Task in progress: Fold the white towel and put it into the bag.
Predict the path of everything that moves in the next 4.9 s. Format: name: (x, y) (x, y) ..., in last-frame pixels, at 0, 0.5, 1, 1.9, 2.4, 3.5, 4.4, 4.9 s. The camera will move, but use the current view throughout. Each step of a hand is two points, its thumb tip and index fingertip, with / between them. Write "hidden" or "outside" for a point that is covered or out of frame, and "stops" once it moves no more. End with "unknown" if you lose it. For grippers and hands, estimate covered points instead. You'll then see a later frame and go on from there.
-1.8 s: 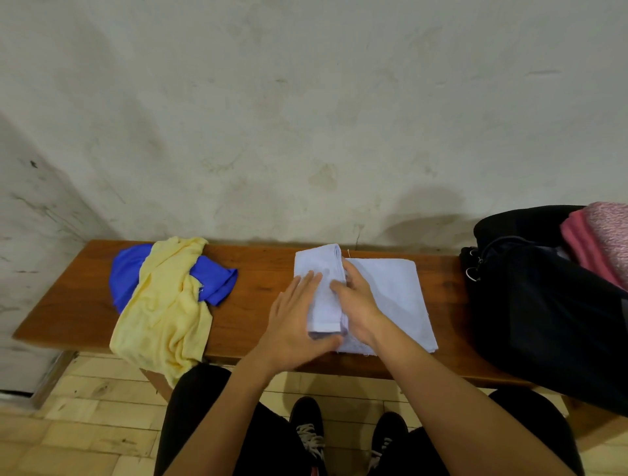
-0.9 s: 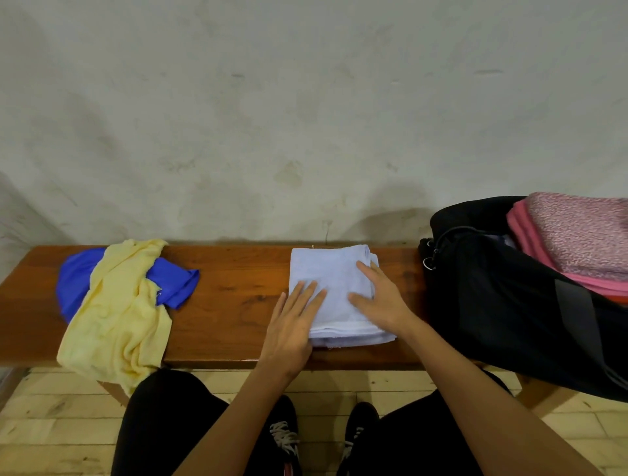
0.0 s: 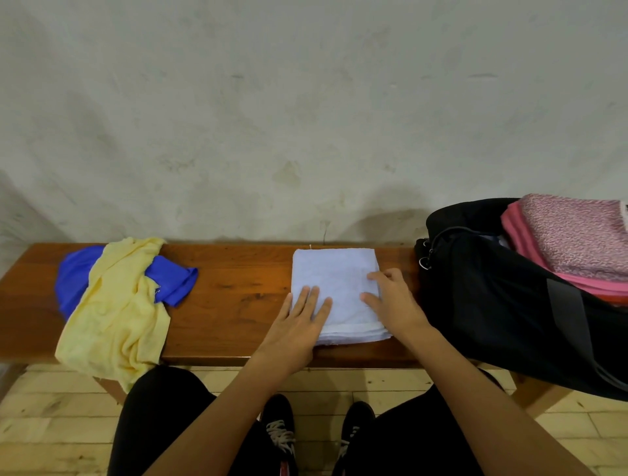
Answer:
white towel: (338, 295) (336, 296) (336, 296) (336, 296) (336, 296) (380, 256) (576, 215) (588, 227)
left hand: (306, 334)/(329, 290) (325, 294)/(318, 264) (326, 295)/(319, 264) (329, 282)/(311, 252) (311, 292)/(291, 268) (357, 239)/(358, 224) (545, 199)/(543, 189) (568, 220)/(558, 191)
right hand: (364, 291)/(369, 273) (335, 278)/(340, 251) (340, 291)/(346, 260) (343, 288)/(355, 258) (362, 283)/(385, 267) (414, 249)/(400, 230) (609, 214)/(599, 194) outside/(614, 210)

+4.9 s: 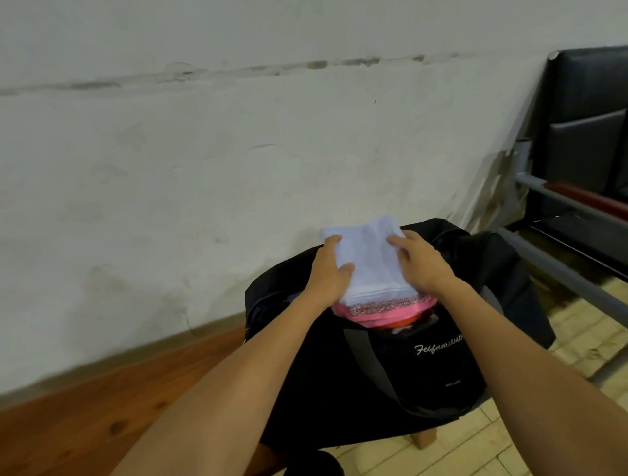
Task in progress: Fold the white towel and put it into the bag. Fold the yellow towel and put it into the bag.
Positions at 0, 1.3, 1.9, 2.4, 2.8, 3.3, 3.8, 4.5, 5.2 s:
left hand: (350, 262)/(338, 237) (314, 274)/(318, 280) (95, 341)/(113, 344) outside outside outside outside outside outside
right hand: (400, 250)/(389, 239) (350, 256)/(352, 264) (140, 314)/(165, 340) outside outside outside outside outside (61, 404)/(72, 442)

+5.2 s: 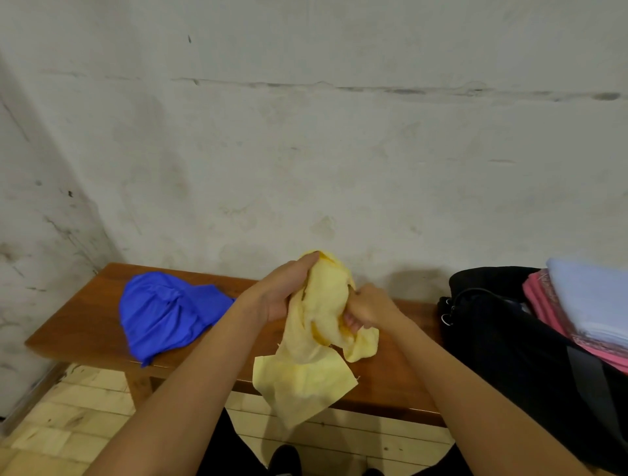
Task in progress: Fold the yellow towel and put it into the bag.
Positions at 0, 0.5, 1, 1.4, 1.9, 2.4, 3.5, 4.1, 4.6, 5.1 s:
yellow towel: (314, 339) (318, 323) (307, 316) (297, 327) (286, 332) (288, 330) (335, 240) (321, 317) (320, 347) (320, 347)
left hand: (318, 253)/(328, 273) (314, 225)/(339, 246) (289, 238)/(295, 248) (245, 270)/(244, 277) (214, 277)/(229, 264) (209, 272)/(230, 268) (256, 203)/(266, 199) (240, 307)/(240, 302) (227, 367)/(231, 365) (238, 360)/(236, 357)
right hand: (345, 293)/(347, 318) (326, 312)/(319, 336) (359, 279)/(352, 288) (359, 287)/(360, 288) (331, 327)/(327, 319) (347, 281)/(341, 296) (413, 214)/(405, 222) (373, 327)/(375, 328) (393, 409)/(392, 405) (385, 380)/(398, 388)

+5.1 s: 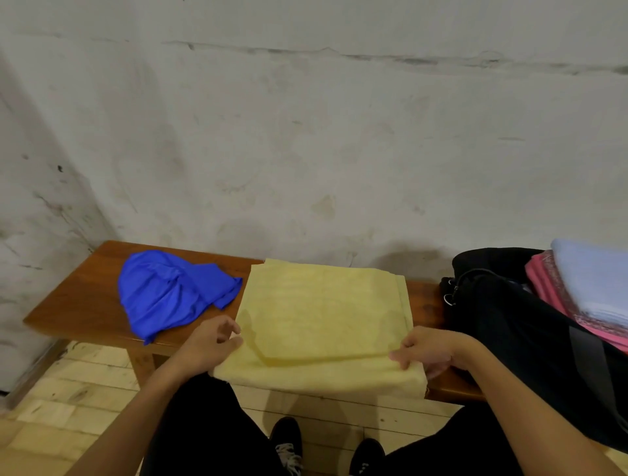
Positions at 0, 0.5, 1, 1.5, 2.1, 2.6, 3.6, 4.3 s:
yellow towel: (324, 326) (328, 329) (324, 337) (325, 337) (324, 336) (326, 336) (325, 314) (323, 313)
left hand: (241, 338)/(239, 335) (266, 330)/(264, 312) (261, 321)/(253, 329) (249, 291)/(247, 292) (259, 274)/(263, 278) (267, 281)/(267, 283) (252, 237)/(254, 233) (241, 236)/(245, 238)
right hand: (389, 358)/(401, 365) (387, 335)/(393, 320) (390, 341)/(397, 345) (382, 301)/(389, 290) (403, 293)/(405, 294) (398, 294)/(399, 293) (410, 238)/(407, 235) (402, 248)/(407, 249)

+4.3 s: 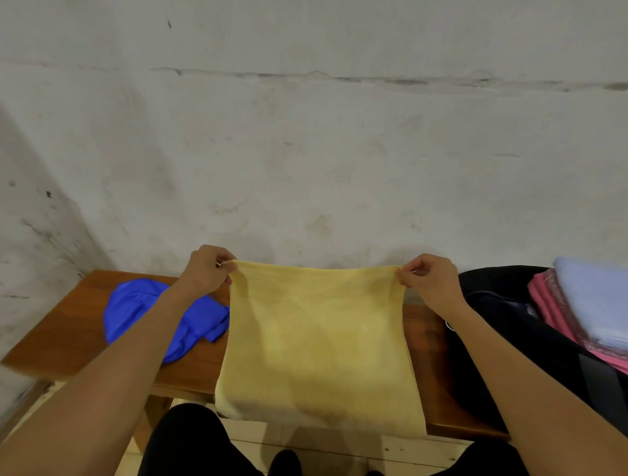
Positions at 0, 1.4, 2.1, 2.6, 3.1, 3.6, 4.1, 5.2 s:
yellow towel: (319, 345) (324, 310) (322, 342) (323, 363) (323, 350) (324, 334) (324, 322) (324, 324)
left hand: (231, 265)/(236, 267) (245, 309)/(245, 311) (235, 373)/(238, 370) (230, 412)/(230, 411) (230, 348)/(235, 350) (245, 295)/(244, 294) (253, 280)/(249, 282) (256, 282)/(255, 285)
right hand: (399, 273)/(405, 274) (408, 319)/(403, 324) (413, 395)/(407, 385) unknown

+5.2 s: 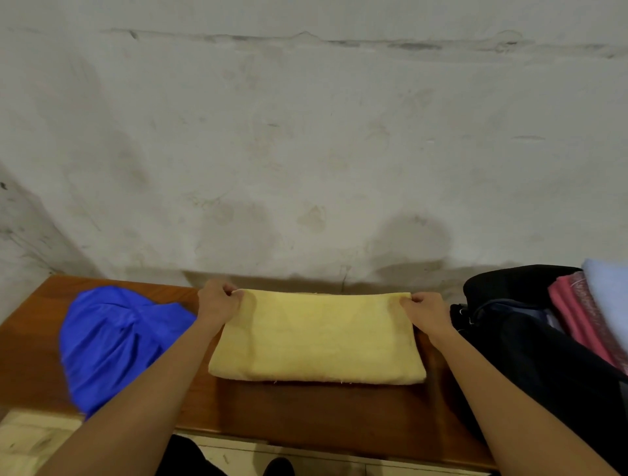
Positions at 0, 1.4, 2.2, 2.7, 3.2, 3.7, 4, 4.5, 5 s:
yellow towel: (318, 337) (315, 313) (312, 357) (315, 361) (315, 364) (315, 359) stops
left hand: (239, 289)/(238, 292) (210, 325)/(225, 321) (218, 393)/(222, 393) (218, 405)/(218, 407) (238, 392)/(226, 393) (275, 346)/(255, 310) (275, 342)/(262, 304) (267, 338)/(255, 304) (248, 334)/(241, 320)
right hand: (405, 302)/(411, 313) (415, 332)/(420, 325) (411, 406)/(405, 402) (417, 416)/(420, 413) (402, 385)/(409, 393) (356, 355)/(369, 319) (354, 354)/(364, 315) (361, 349)/(366, 314) (379, 339)/(383, 311)

